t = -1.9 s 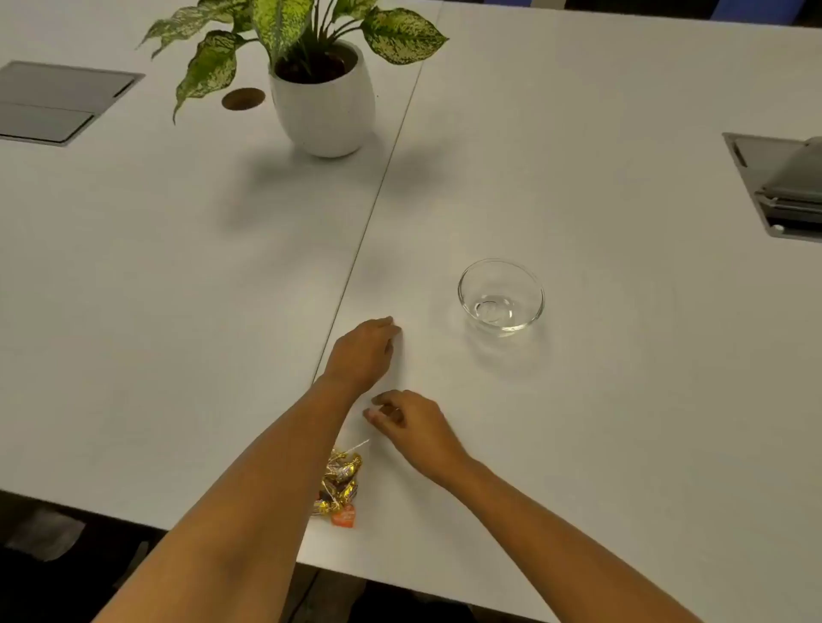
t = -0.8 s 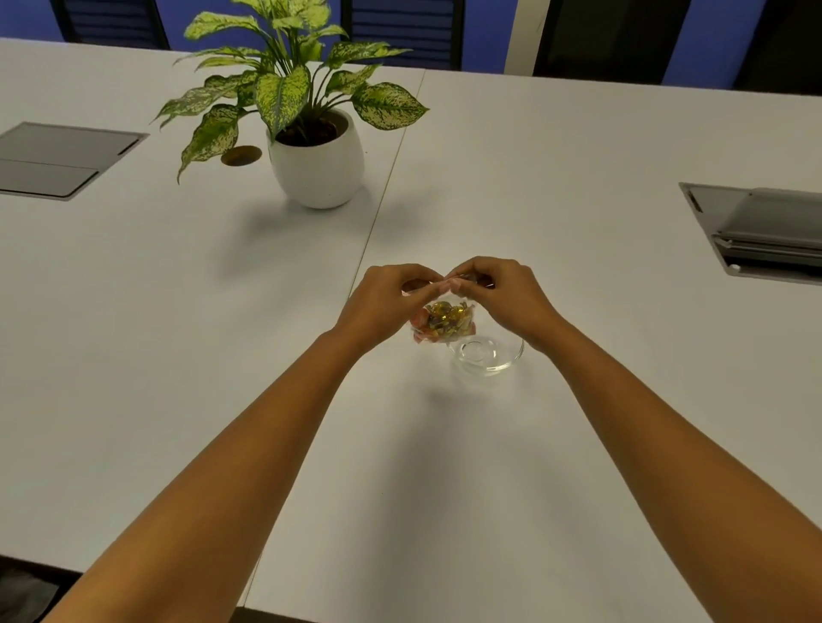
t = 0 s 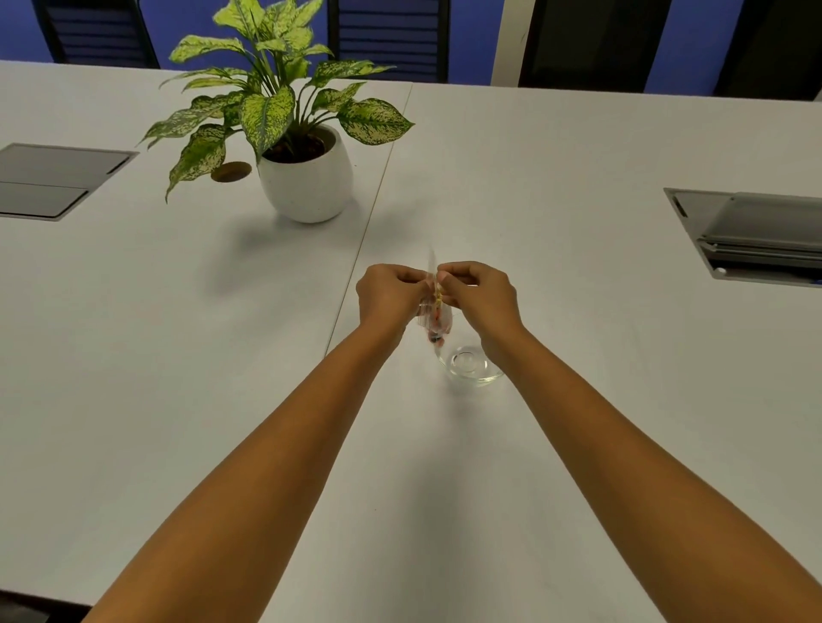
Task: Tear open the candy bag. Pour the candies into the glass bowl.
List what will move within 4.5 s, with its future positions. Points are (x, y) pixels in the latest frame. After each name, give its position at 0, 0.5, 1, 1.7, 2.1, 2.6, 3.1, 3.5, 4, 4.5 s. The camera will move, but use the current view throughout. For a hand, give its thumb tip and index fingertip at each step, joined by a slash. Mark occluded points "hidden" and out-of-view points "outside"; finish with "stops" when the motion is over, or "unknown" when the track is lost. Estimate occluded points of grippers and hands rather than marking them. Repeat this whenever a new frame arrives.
clear plastic candy bag: (437, 303) (444, 307) (450, 310) (451, 320) (457, 320) (455, 308) (458, 305) (473, 286) (477, 295) (494, 309)
bunch of wrapped candies: (437, 317) (444, 322) (449, 322) (449, 330) (456, 332) (452, 326) (455, 312) (466, 287) (484, 305) (502, 311)
left hand: (433, 279)/(426, 278) (452, 284)/(440, 282) (446, 270)/(442, 269) (447, 283)/(447, 282) (448, 281)/(451, 277) (450, 291)/(443, 281) (423, 282)/(435, 278) (449, 257)/(456, 242) (443, 262)/(456, 252) (455, 284)/(449, 287)
right hand: (442, 274)/(440, 270) (457, 274)/(449, 271) (455, 268)/(454, 271) (462, 271)/(460, 273) (472, 276)/(468, 272) (463, 281)/(459, 280) (497, 280)/(486, 274) (511, 282)/(511, 272) (505, 288)/(489, 290) (524, 282)/(521, 277)

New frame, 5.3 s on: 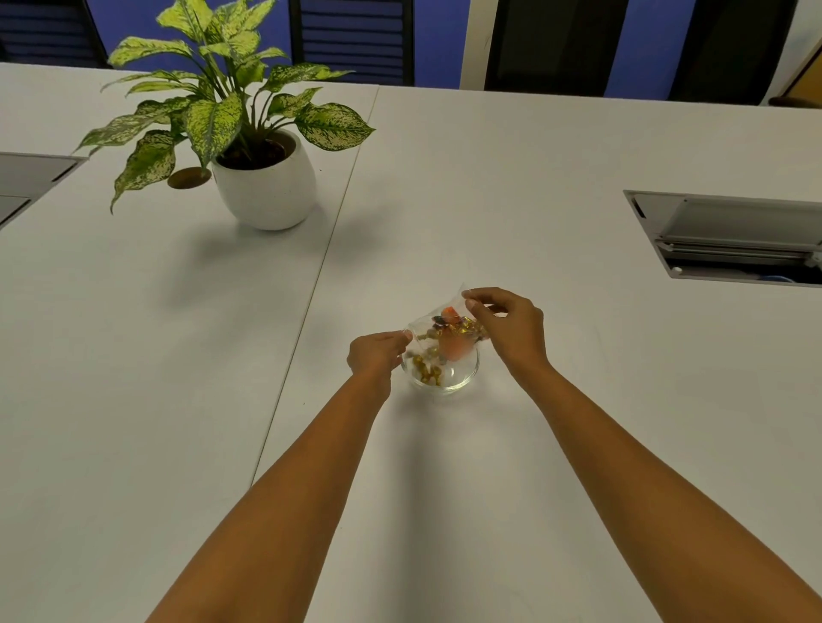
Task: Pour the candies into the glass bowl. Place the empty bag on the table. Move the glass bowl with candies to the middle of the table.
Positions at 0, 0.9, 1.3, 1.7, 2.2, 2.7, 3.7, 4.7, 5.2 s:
clear plastic candy bag: (444, 329) (436, 313) (428, 340) (410, 368) (367, 431) (318, 495) (325, 524) stops
bunch of wrapped candies: (443, 346) (434, 368) stops
left hand: (413, 336)/(402, 339) (396, 314)/(398, 314) (377, 313)/(381, 317) (357, 339)/(360, 339) (309, 405)/(315, 398) (255, 487)/(263, 464) (248, 508)/(246, 483) (426, 392)/(394, 327) (442, 404)/(410, 331)
right hand: (472, 300)/(467, 292) (468, 282)/(471, 271) (474, 306)/(461, 315) (462, 339)/(451, 342) (401, 414)/(406, 408) (363, 494)/(352, 474) (344, 502)/(354, 463) (431, 385)/(466, 326) (435, 403)/(465, 329)

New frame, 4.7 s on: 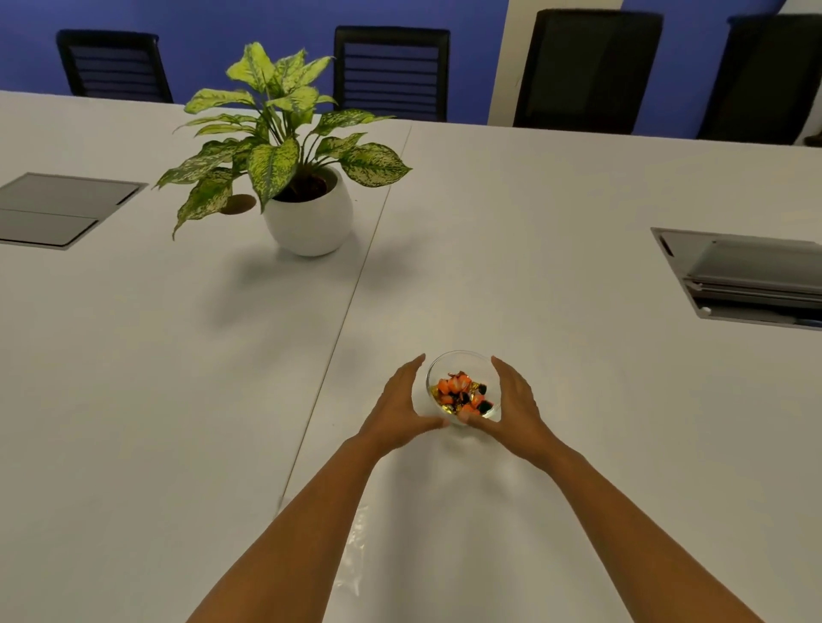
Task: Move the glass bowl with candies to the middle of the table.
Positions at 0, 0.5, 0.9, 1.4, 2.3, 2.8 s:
small glass bowl: (462, 388) (466, 386) (457, 341) (391, 264) (373, 272) (372, 268)
bunch of wrapped candies: (460, 396) (462, 395) (453, 351) (390, 273) (372, 280) (372, 275)
left hand: (453, 420)/(424, 355) (467, 433)/(438, 359) (453, 383)/(434, 319) (394, 294)/(375, 250) (373, 297)/(353, 262) (365, 293)/(347, 263)
right hand: (458, 414)/(493, 358) (460, 431)/(491, 361) (455, 386)/(479, 319) (394, 296)/(410, 248) (377, 297)/(394, 255) (377, 290)/(394, 256)

